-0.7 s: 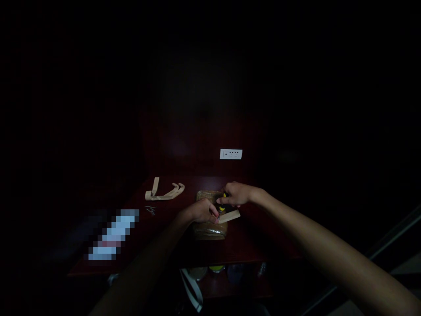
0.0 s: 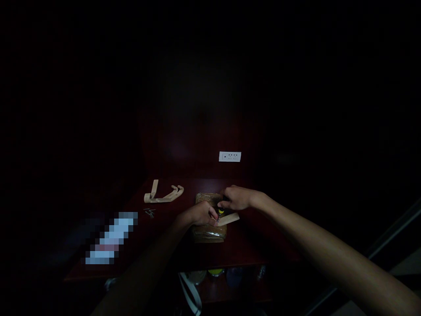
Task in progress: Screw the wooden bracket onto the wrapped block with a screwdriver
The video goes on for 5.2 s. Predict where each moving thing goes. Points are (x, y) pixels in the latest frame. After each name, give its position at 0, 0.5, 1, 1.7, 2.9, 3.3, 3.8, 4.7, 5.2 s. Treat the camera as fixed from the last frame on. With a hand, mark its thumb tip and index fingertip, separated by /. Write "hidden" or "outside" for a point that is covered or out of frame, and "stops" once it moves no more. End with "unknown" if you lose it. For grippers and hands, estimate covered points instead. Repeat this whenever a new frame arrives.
right hand: (220, 206)/(225, 205) (223, 209)/(221, 207) (222, 209)/(226, 206) (218, 206)/(225, 205) (219, 206)/(228, 208) (222, 210)/(223, 207) (220, 208)/(222, 205) (226, 213)/(223, 207) (218, 209)/(228, 208)

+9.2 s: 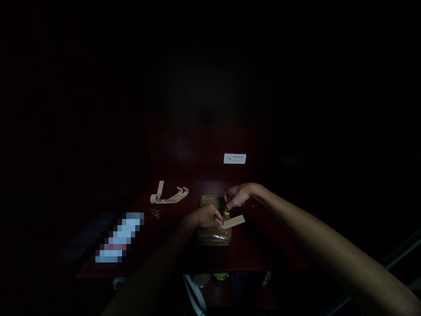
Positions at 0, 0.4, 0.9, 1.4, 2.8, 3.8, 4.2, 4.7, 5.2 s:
right hand: (226, 213)/(229, 208) (226, 210)/(227, 206) (230, 212)/(229, 207) (222, 208)/(233, 208) (224, 210)/(233, 208) (228, 210)/(228, 206) (227, 205)/(230, 204) (228, 203)/(226, 202) (225, 204)/(227, 203)

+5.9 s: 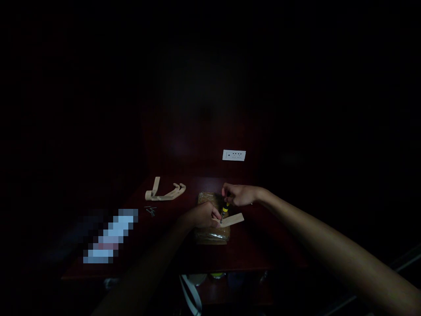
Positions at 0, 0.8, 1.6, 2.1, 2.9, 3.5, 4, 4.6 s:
right hand: (228, 202)/(224, 197) (223, 200)/(227, 201) (223, 201)/(226, 198) (227, 204)/(223, 200) (222, 202)/(226, 201) (223, 201)/(224, 198) (226, 206)/(226, 201) (225, 208)/(228, 207)

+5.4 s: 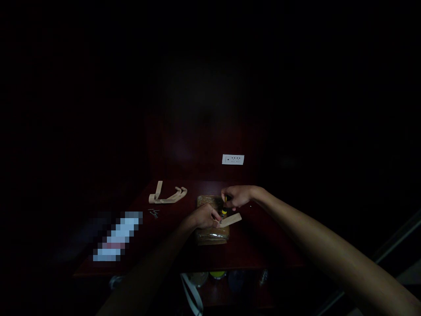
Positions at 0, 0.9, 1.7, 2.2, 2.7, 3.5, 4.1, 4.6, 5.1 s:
right hand: (228, 208)/(225, 205) (226, 207)/(225, 207) (219, 208)/(227, 208) (221, 204)/(230, 208) unknown

